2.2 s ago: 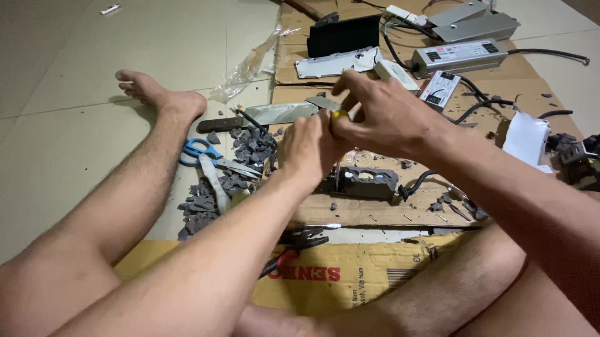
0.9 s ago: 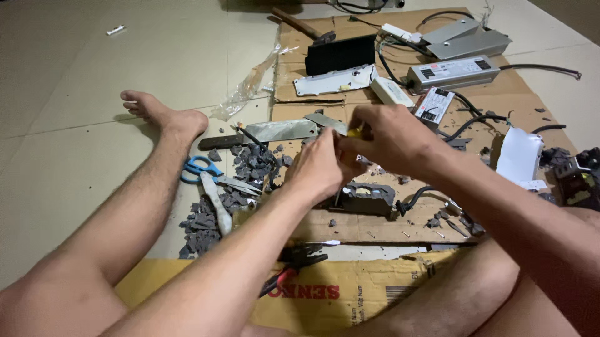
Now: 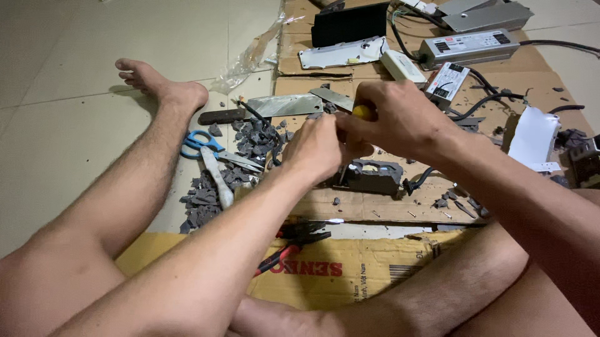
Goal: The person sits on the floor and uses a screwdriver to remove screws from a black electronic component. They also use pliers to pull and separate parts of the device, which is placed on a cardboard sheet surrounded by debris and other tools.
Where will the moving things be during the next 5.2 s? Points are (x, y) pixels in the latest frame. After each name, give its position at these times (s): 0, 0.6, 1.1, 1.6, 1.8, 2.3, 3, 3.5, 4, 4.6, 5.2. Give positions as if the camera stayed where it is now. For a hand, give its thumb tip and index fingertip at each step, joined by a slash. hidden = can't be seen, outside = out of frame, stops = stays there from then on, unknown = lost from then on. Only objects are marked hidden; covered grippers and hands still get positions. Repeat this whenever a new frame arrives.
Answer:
yellow and red screwdriver: (358, 122) (352, 139) (353, 141) (353, 140) (356, 128) (352, 144) (356, 145) (353, 143) (350, 142) (349, 143) (354, 142)
left hand: (357, 149)/(355, 136) (357, 154)/(352, 138) (355, 153)/(352, 136) (361, 154)/(358, 142) (360, 144)/(353, 135) (353, 160)/(354, 148) (355, 163)/(352, 155) (352, 164)/(346, 163) (353, 167)/(349, 165) (343, 163)/(350, 160) (348, 163)/(349, 161)
right hand: (349, 122)/(355, 113) (352, 121)/(355, 111) (353, 126)/(352, 113) (347, 128)/(347, 108) (350, 119)/(351, 98) (356, 121)/(346, 103) (344, 118)/(354, 111) (345, 123)/(347, 100) (340, 127)/(348, 111) (347, 125)/(346, 104) (344, 123)/(343, 102)

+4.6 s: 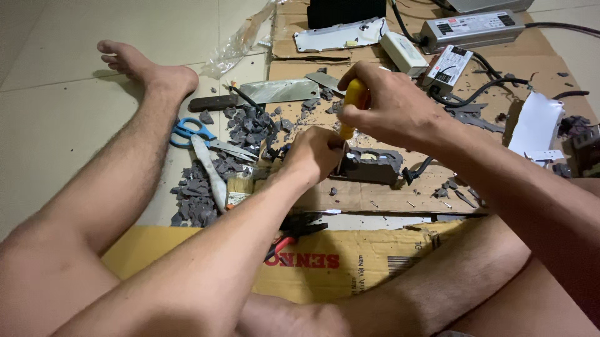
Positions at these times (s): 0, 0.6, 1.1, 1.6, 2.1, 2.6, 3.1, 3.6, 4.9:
yellow and red screwdriver: (347, 131) (352, 130) (339, 132) (346, 133) (347, 131) (346, 134) (349, 131) (355, 131) (273, 131)
black electronic component with cables: (360, 167) (360, 167) (360, 167) (360, 167) (360, 167) (360, 167) (360, 167) (360, 167) (344, 180)
left hand: (341, 152)/(347, 149) (346, 152)/(347, 150) (347, 149)/(339, 149) (350, 154)/(349, 153) (348, 150)/(349, 145) (345, 150)/(342, 155) (352, 150)/(345, 149) (351, 150)/(347, 148) (265, 153)/(265, 163)
right hand: (345, 111)/(344, 88) (342, 110)/(341, 87) (346, 113)/(338, 85) (337, 111)/(337, 89) (341, 114)/(348, 78) (337, 115)/(346, 90) (340, 111)/(347, 84) (341, 107)/(343, 85) (350, 177)/(361, 179)

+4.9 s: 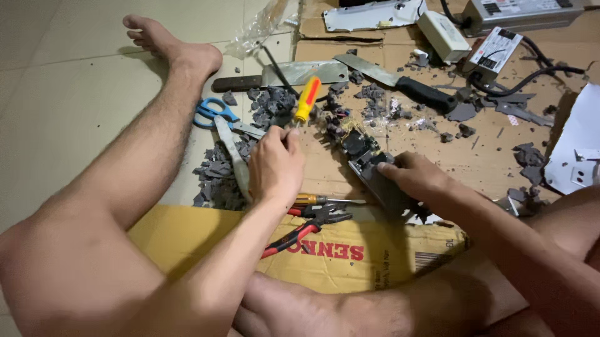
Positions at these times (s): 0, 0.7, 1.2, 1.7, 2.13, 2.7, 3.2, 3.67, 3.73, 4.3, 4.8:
yellow and red screwdriver: (303, 112) (310, 156) (312, 157) (312, 158) (313, 158) (340, 106) (364, 108) (372, 109) (371, 110) (369, 106) (364, 103)
black electronic component with cables: (373, 168) (372, 171) (372, 171) (374, 173) (375, 172) (371, 158) (383, 145) stops
left hand: (294, 135)/(292, 146) (307, 177)/(306, 184) (307, 178)/(307, 187) (309, 181)/(310, 189) (317, 184)/(316, 192) (345, 147)/(342, 148) (373, 129)/(365, 132) stops
right hand: (379, 166)/(390, 169) (364, 163)/(363, 161) (367, 169)/(360, 160) (366, 164)/(362, 159) (362, 160)/(366, 154) (373, 193)/(390, 157) (393, 162)/(397, 126) (393, 163)/(395, 128) (393, 163)/(395, 128) (391, 161)/(395, 125) (392, 164)/(397, 130)

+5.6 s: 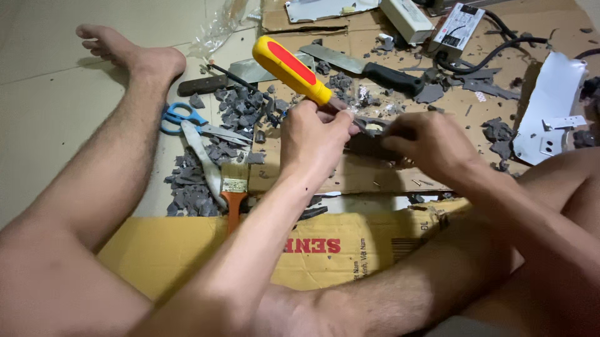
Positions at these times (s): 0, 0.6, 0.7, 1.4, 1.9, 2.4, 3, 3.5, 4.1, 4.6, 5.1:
yellow and red screwdriver: (317, 92) (290, 133) (287, 136) (264, 152) (269, 144) (305, 127) (319, 127) (291, 140) (217, 154) (219, 167) (227, 164)
white metal cover plate: (550, 107) (550, 107) (550, 107) (550, 107) (550, 107) (550, 107) (552, 106) (500, 87) (290, 183) (285, 185) (295, 183)
left hand: (352, 116)/(344, 117) (314, 152)/(314, 152) (308, 155)/(309, 154) (285, 171)/(287, 170) (291, 166)/(291, 163) (321, 156)/(321, 155) (335, 160)/(331, 161) (309, 165)/(305, 166) (243, 180)/(243, 181) (245, 195)/(249, 193) (250, 191)/(253, 189)
right hand: (384, 145)/(385, 140) (426, 141)/(425, 135) (447, 129)/(445, 128) (341, 166)/(333, 157) (354, 168)/(354, 155) (477, 115)/(481, 114) (556, 136)/(539, 142) (500, 128)/(498, 134) (357, 175)/(369, 184) (342, 166)/(337, 155) (318, 181)/(315, 177)

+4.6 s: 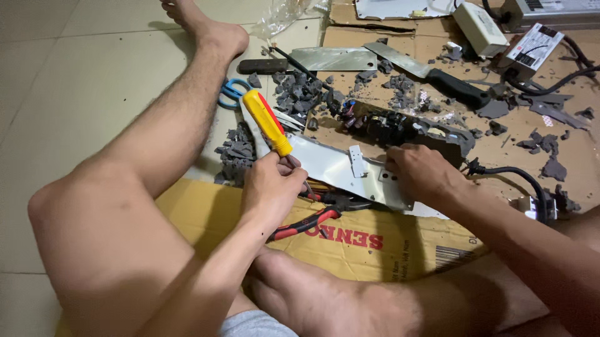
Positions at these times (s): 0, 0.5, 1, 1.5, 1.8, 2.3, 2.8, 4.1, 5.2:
yellow and red screwdriver: (280, 144) (287, 142) (297, 118) (388, 85) (404, 98) (403, 98) (408, 100) (424, 79) (424, 74)
black electronic component with cables: (409, 132) (409, 132) (409, 132) (420, 138) (420, 141) (422, 140) (397, 135) stops
left hand: (301, 175)/(302, 174) (305, 172)/(305, 171) (316, 145)/(314, 141) (402, 110)/(390, 113) (411, 116)/(399, 115) (410, 117)/(400, 121) (408, 126)/(405, 122) (417, 104)/(415, 96) (434, 89)/(421, 67)
right hand: (391, 166)/(386, 155) (366, 176)/(362, 172) (377, 180)/(376, 169) (437, 145)/(447, 115) (445, 153)/(447, 125) (449, 152)/(446, 123) (446, 78)/(441, 73) (417, 51)/(425, 60) (425, 53)/(424, 43)

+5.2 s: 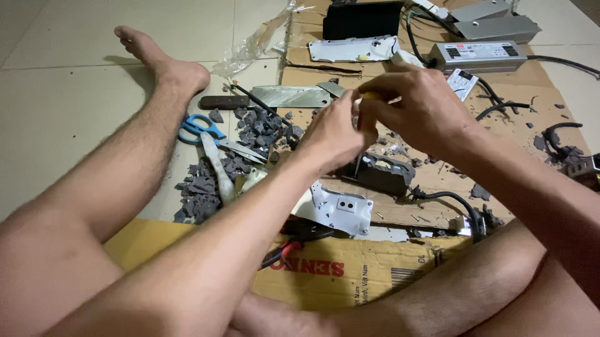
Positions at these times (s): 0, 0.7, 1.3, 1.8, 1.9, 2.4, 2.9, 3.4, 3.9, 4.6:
yellow and red screwdriver: (367, 117) (367, 125) (360, 132) (358, 139) (361, 135) (360, 137) (366, 137) (366, 138) (372, 130) (365, 141)
left hand: (376, 130)/(365, 110) (379, 131)/(369, 121) (381, 119)/(367, 108) (393, 114)/(351, 118) (382, 112)/(365, 104) (401, 115)/(351, 107) (369, 124)/(380, 89) (370, 130)/(372, 105) (384, 137)/(379, 109) (376, 133)/(375, 112)
right hand: (365, 101)/(364, 92) (359, 155)/(367, 151) (355, 158)/(357, 152) (355, 157)/(358, 153) (357, 154)/(356, 145) (353, 161)/(357, 149) (359, 158)/(361, 154) (356, 159)/(358, 154) (357, 160)/(359, 155) (356, 163)/(359, 162)

